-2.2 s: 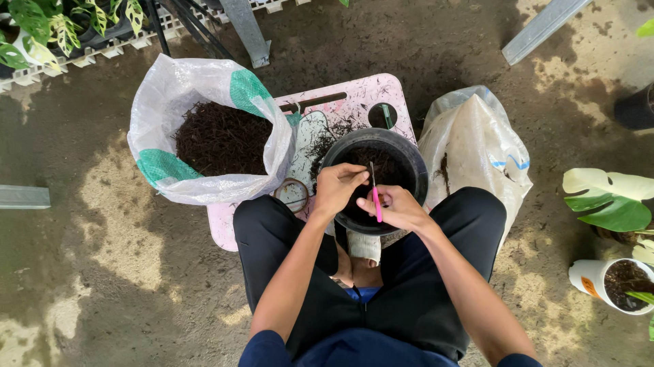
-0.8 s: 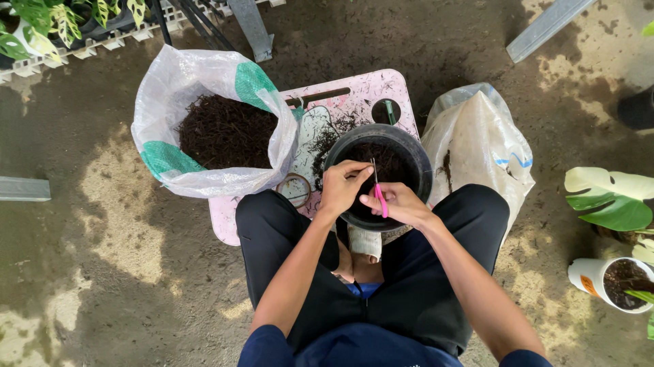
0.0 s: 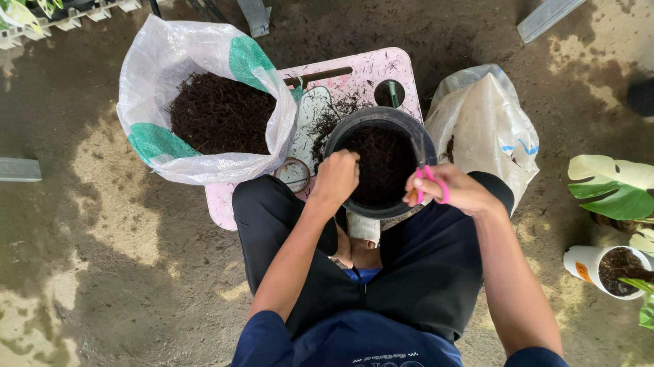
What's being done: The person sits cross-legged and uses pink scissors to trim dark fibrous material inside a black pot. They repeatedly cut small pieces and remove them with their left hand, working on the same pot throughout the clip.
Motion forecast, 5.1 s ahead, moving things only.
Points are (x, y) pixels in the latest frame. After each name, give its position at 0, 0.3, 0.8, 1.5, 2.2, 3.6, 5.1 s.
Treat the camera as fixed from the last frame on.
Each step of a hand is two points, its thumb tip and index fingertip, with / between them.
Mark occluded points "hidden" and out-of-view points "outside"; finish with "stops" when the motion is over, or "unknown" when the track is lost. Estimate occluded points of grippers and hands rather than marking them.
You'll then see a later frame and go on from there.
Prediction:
pink-handled scissors: (425, 173) (439, 179) (427, 177) (383, 170) (396, 184) (389, 177) (406, 170)
clump of dark fibrous material: (362, 167) (362, 171) (359, 169) (371, 152) (372, 154) (370, 156) (370, 139)
left hand: (355, 165)/(357, 159) (357, 193)/(357, 189) (357, 180)/(351, 174) (371, 150)/(370, 150) (370, 150)/(368, 146) (372, 156)/(371, 150) (361, 126)/(370, 123)
right hand: (414, 181)/(410, 191) (428, 182)/(421, 191) (413, 187)/(410, 191) (366, 179)/(379, 186) (383, 200)/(393, 195) (374, 188)/(387, 196) (389, 177)/(388, 183)

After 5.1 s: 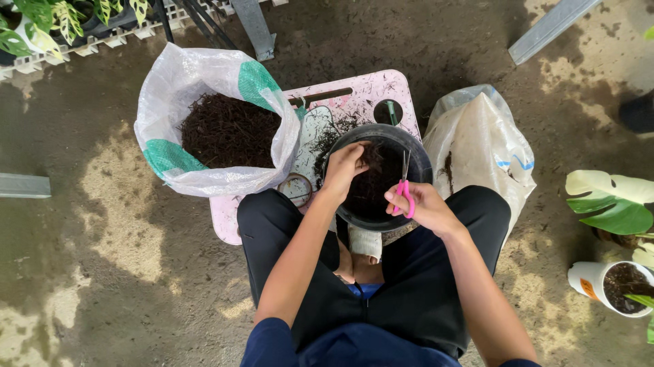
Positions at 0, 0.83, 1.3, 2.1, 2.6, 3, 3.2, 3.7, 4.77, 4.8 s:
pink-handled scissors: (405, 188) (401, 188) (398, 188) (392, 186) (381, 189) (377, 188) (378, 188) (380, 188) stops
left hand: (361, 147)/(370, 144) (367, 153)/(366, 160) (375, 155)/(370, 167) (366, 164)/(368, 148) (370, 161)/(373, 150) (365, 156)/(361, 152) (369, 159)/(368, 154) (364, 160)/(361, 150) (371, 167)/(369, 161) (370, 168)/(369, 161)
right hand: (388, 195)/(388, 200) (385, 196)/(383, 198) (381, 198)/(381, 199) (375, 194)/(382, 200) (366, 197)/(371, 202) (363, 199)/(370, 203) (363, 197)/(369, 203) (364, 196)/(376, 206) (368, 198)/(379, 208) (369, 199)/(380, 209)

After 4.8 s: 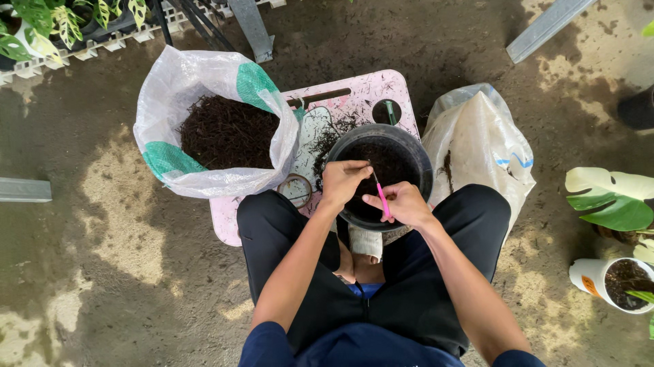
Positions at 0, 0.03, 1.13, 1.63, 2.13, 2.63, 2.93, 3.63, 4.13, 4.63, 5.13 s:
right hand: (366, 199)/(377, 208) (366, 199)/(377, 209) (373, 211)/(385, 223) (370, 195)/(382, 207) (369, 190)/(372, 199) (366, 198)/(379, 211) (364, 195)/(371, 197) (364, 193)/(371, 196) (364, 198)/(380, 210) stops

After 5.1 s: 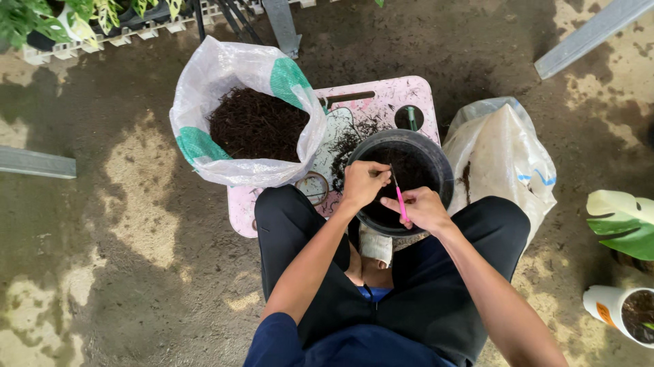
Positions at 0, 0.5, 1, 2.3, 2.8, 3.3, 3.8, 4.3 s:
pink-handled scissors: (399, 193) (403, 192) (389, 182) (395, 191) (434, 190) (412, 185) stops
clump of dark fibrous material: (385, 174) (382, 168) (377, 171) (377, 190) (388, 172) (382, 174) stops
left hand: (387, 173)/(388, 166) (387, 165)/(384, 155) (387, 168)/(385, 167) (390, 187)/(389, 182) (373, 178)/(376, 167) (373, 188)/(375, 186) stops
right hand: (384, 201)/(396, 211) (383, 203)/(400, 205) (485, 194)/(420, 179) (398, 212)/(405, 179) (409, 192)/(423, 186) (393, 193)/(407, 183) stops

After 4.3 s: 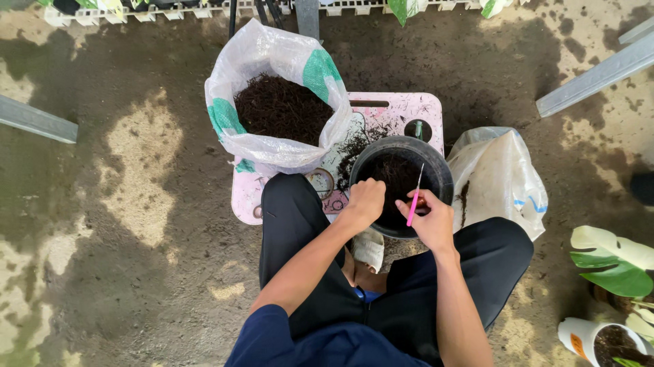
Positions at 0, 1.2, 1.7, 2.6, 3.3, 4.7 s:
pink-handled scissors: (416, 196) (401, 203) (431, 197) (462, 196) (437, 197) (434, 198)
clump of dark fibrous material: (385, 183) (395, 180) (387, 175) (403, 186) (396, 183) (397, 180)
left hand: (376, 197)/(378, 193) (394, 180)/(391, 172) (389, 172)/(384, 168) (405, 211)/(412, 201) (403, 173)/(403, 174) (407, 179)/(400, 187)
right hand: (399, 203)/(410, 195) (385, 208)/(388, 214) (415, 198)/(412, 204) (457, 190)/(441, 194) (423, 193)/(417, 195) (415, 198)/(413, 199)

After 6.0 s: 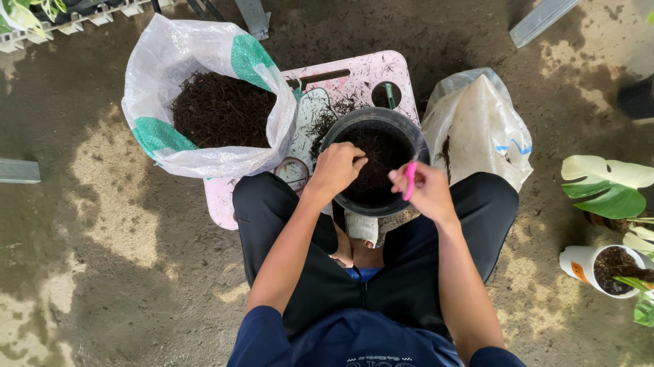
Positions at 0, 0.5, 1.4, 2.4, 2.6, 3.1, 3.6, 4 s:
pink-handled scissors: (412, 170) (377, 181) (376, 173) (404, 164) (387, 174) (378, 170) stops
clump of dark fibrous material: (365, 160) (365, 153) (367, 153) (368, 145) (365, 142) (365, 150) (359, 149) (360, 143)
left hand: (363, 161)/(362, 156) (365, 151)/(365, 145) (366, 156)/(369, 147) (372, 142)/(370, 136) (368, 139)/(365, 132) (367, 151)/(367, 147) (362, 149)/(361, 147) (362, 145)/(361, 135)
right hand: (392, 174)/(395, 179) (362, 189)/(370, 197) (361, 182)/(367, 187) (385, 172)/(386, 175) (372, 186)/(380, 188) (364, 182)/(371, 185) (361, 180)/(373, 190) (360, 180)/(367, 190)

